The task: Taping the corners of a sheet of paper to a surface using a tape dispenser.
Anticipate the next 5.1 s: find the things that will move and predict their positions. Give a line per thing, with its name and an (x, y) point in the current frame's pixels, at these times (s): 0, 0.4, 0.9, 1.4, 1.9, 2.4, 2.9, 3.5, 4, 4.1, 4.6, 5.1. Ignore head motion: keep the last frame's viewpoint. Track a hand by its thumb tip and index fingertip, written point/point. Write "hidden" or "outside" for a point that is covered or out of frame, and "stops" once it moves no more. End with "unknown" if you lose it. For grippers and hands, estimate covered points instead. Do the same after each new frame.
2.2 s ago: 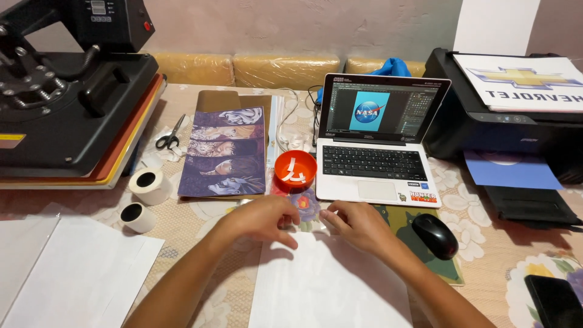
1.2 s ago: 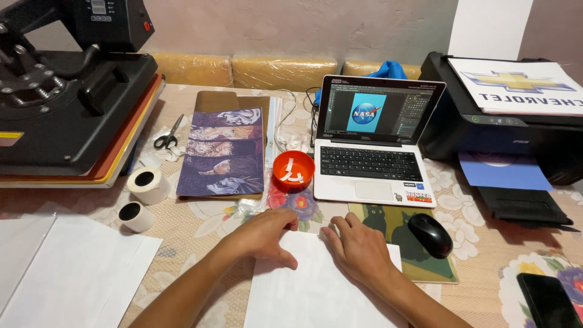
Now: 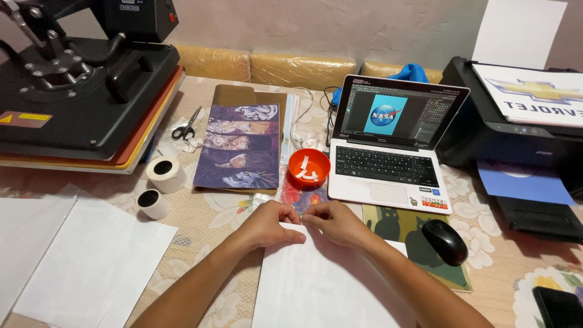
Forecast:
right hand: (306, 218)/(303, 222) (306, 220)/(301, 221) (305, 218)/(302, 221) (308, 221)/(305, 226) (305, 224)/(304, 226) (303, 222)/(300, 220) (308, 222)/(303, 221) (308, 223)/(301, 218) (308, 236)/(300, 219) (306, 240)/(300, 220) (307, 237)/(301, 219) (318, 228)/(313, 218)

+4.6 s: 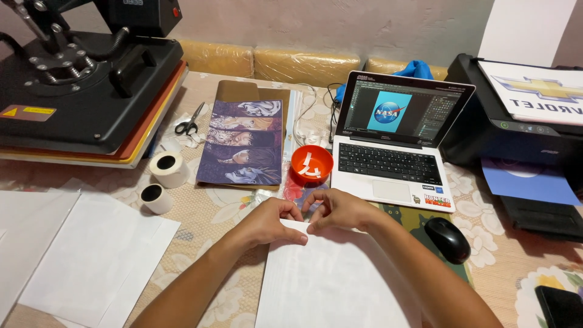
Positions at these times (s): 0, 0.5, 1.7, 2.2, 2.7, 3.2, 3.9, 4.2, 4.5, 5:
white paper sheet: (333, 281) (332, 278) (309, 268) (310, 264) (310, 264) (310, 264) (309, 264) stops
small tape strip: hidden hidden (318, 172) hidden hidden hidden (319, 157) (317, 172) (315, 208) (319, 212)
left hand: (305, 242)/(302, 224) (298, 242)/(298, 220) (282, 224)/(280, 210) (285, 222)/(280, 208) (285, 225)/(280, 209) (286, 226)/(280, 210) (287, 222)/(279, 207) (286, 215)/(278, 193) (312, 221)/(312, 213) (311, 223)/(312, 219)
right hand: (309, 234)/(303, 216) (320, 225)/(315, 214) (358, 255)/(365, 250) (322, 168)/(318, 163) (321, 168)/(314, 162) (329, 160)/(319, 153) (322, 159)/(322, 157) (323, 174)/(319, 173) (320, 204)/(316, 205) (326, 208)/(324, 212)

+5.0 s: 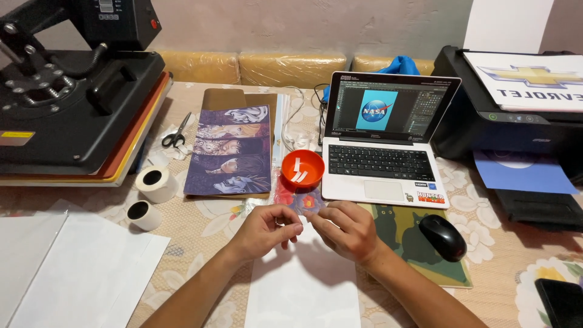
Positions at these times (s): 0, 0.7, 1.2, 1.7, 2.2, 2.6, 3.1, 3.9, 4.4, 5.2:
small tape strip: (303, 220) (303, 224) (302, 226) (301, 226) (296, 223) (296, 220) (311, 210) (306, 224) (301, 227) (301, 227)
left hand: (299, 229)/(301, 225) (300, 230)/(304, 228) (299, 231)/(301, 230) (298, 231)/(301, 229) (297, 224)/(297, 222) (296, 221)/(296, 222) (294, 220)/(294, 222) (275, 140)/(275, 138) (282, 137)/(284, 132) (301, 130)/(299, 128)
right hand: (312, 215)/(310, 219) (307, 218)/(308, 223) (309, 224)/(306, 226) (308, 225)/(307, 228) (298, 227)/(295, 220) (301, 221)/(297, 218) (323, 201)/(315, 205) (313, 210)/(316, 219) (307, 215)/(313, 221) (306, 216)/(313, 221)

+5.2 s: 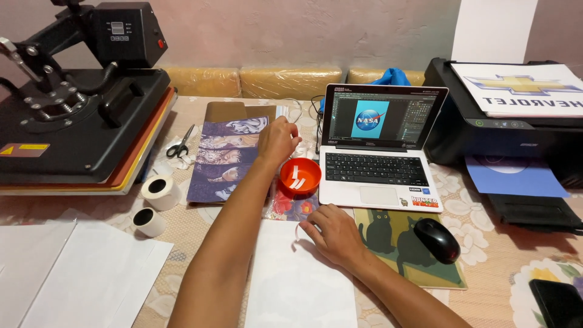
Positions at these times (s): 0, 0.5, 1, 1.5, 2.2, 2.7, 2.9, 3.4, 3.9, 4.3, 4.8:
small tape strip: (297, 230) (297, 228) (300, 224) (312, 209) (326, 197) (321, 200) (320, 207) (320, 210) (321, 213) stops
left hand: (298, 139)/(296, 137) (302, 134)/(303, 131) (285, 242)/(282, 221) (283, 255)/(284, 219) (283, 239)/(284, 216) (315, 241)/(315, 221) (316, 241)/(314, 222) (318, 231)/(314, 223) stops
right hand: (302, 221)/(309, 225) (302, 221)/(311, 224) (307, 217)/(313, 219) (319, 200)/(321, 207) (333, 188)/(328, 198) (328, 191)/(326, 196) (325, 200)/(322, 198) (325, 207)/(319, 205) (326, 210)/(322, 212) (324, 209)/(319, 215) (323, 216)/(320, 209)

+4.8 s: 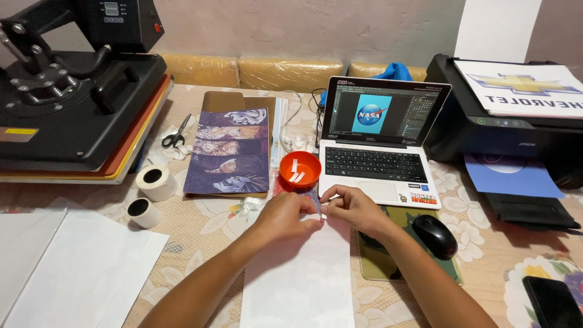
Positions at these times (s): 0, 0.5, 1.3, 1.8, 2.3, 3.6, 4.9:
small tape strip: hidden hidden (294, 177) (294, 177) (294, 177) (294, 177) (318, 200)
left hand: (320, 225)/(319, 218) (319, 229)/(316, 219) (294, 232)/(292, 217) (281, 222)/(276, 212) (270, 219)/(272, 211) (288, 177)/(289, 174) (317, 194)/(320, 193)
right hand: (324, 211)/(320, 203) (320, 223)/(318, 203) (328, 221)/(323, 208) (327, 220)/(327, 210) (327, 219)/(325, 211) (327, 214)/(325, 209) (319, 205)/(317, 194)

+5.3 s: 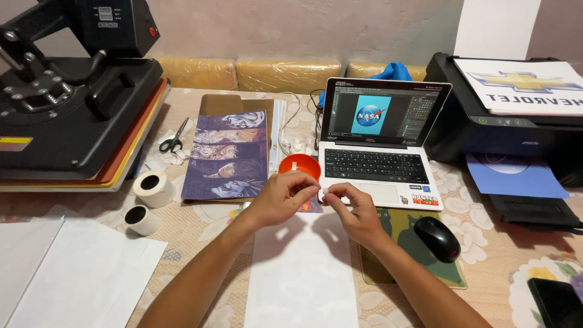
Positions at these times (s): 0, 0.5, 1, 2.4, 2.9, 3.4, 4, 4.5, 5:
small tape strip: (322, 194) (321, 199) (321, 201) (334, 189) (304, 224) (303, 222) (312, 197) (299, 199) (299, 202)
left hand: (316, 189)/(319, 189) (319, 198)/(318, 201) (320, 200)/(321, 202) (296, 178)/(297, 179) (299, 141)/(298, 139) (304, 190)/(301, 189) (292, 218)/(295, 208) (297, 218)/(298, 207) (299, 218)/(298, 207)
right hand: (328, 197)/(324, 195) (326, 200)/(322, 200) (325, 200)/(324, 194) (346, 182)/(336, 191) (309, 220)/(316, 217) (307, 218)/(315, 211) (314, 191)/(316, 191) (303, 198)/(301, 196) (301, 200)/(299, 201)

